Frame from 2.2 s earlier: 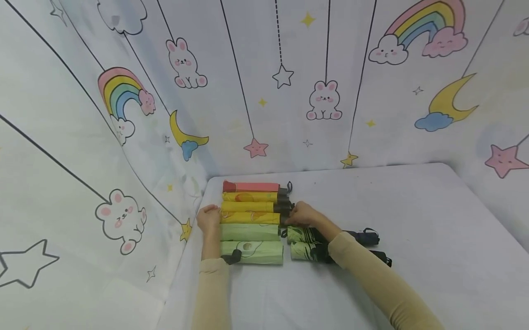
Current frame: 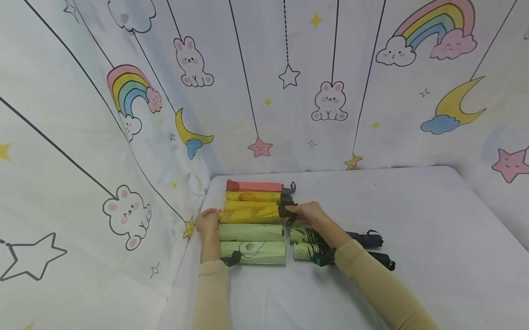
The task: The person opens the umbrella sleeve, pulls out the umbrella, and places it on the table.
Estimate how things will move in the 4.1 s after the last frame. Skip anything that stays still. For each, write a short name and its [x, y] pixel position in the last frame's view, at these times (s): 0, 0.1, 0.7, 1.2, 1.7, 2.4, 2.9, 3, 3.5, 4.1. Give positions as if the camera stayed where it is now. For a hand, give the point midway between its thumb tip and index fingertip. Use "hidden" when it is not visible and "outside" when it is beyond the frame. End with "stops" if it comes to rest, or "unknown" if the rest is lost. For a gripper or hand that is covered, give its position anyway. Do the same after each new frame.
black and yellow folded umbrella: [286, 212] [286, 211] [288, 210] [290, 210] [293, 209] [297, 210] [298, 211] [299, 211] [302, 211] [304, 211]
right hand: [290, 210] [291, 209] [297, 207] [301, 206] [307, 205] [314, 205] [317, 207] [317, 207] [321, 207] [325, 208]

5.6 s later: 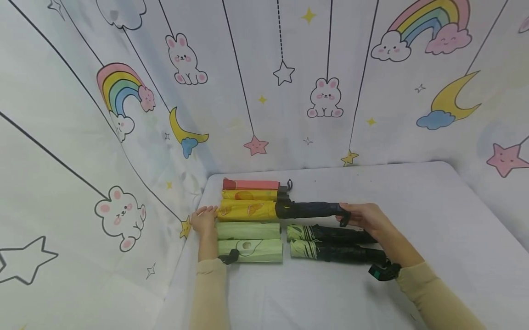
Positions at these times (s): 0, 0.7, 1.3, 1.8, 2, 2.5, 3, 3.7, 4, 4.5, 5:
black and yellow folded umbrella: [311, 210] [320, 211] [332, 215] [333, 216] [332, 218] [333, 217] [323, 216] stops
left hand: [206, 209] [203, 210] [211, 209] [211, 209] [209, 209] [210, 208] [210, 205] [213, 199] [216, 196] [220, 201] [217, 203]
right hand: [342, 207] [357, 208] [369, 215] [372, 216] [372, 217] [371, 216] [350, 205] [305, 201] [295, 204] [291, 206] [289, 210]

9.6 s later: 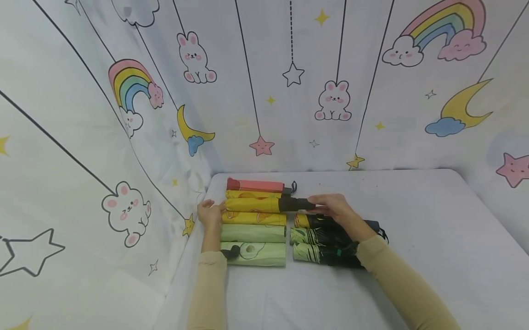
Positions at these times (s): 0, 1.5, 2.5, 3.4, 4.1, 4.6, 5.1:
black and yellow folded umbrella: [295, 204] [306, 206] [316, 205] [326, 209] [333, 210] [336, 211] [338, 211]
right hand: [312, 200] [327, 199] [344, 200] [359, 203] [366, 207] [370, 208] [371, 209]

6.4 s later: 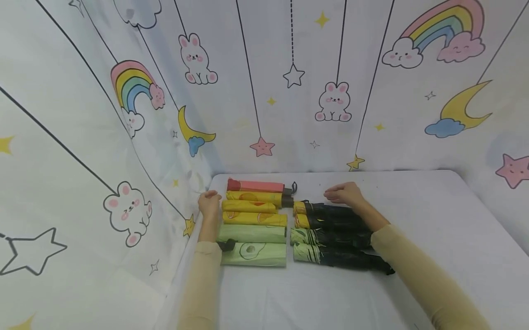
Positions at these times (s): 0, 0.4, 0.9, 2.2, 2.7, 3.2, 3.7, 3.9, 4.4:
dark folded umbrella with yellow tip: [288, 201] [288, 201] [288, 201] [285, 196] [285, 191] [285, 189] [287, 188] [289, 187] [292, 187]
right hand: [329, 193] [313, 194] [301, 199] [290, 196] [290, 186] [292, 183] [300, 182] [303, 181] [310, 181]

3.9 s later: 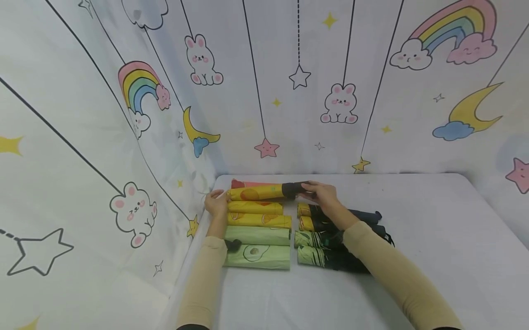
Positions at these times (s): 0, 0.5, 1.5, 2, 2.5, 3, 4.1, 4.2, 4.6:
dark folded umbrella with yellow tip: [293, 189] [297, 189] [305, 189] [310, 189] [315, 190] [318, 190] [332, 196] stops
right hand: [308, 183] [315, 183] [330, 182] [337, 183] [345, 184] [351, 185] [371, 191] [372, 191] [375, 194]

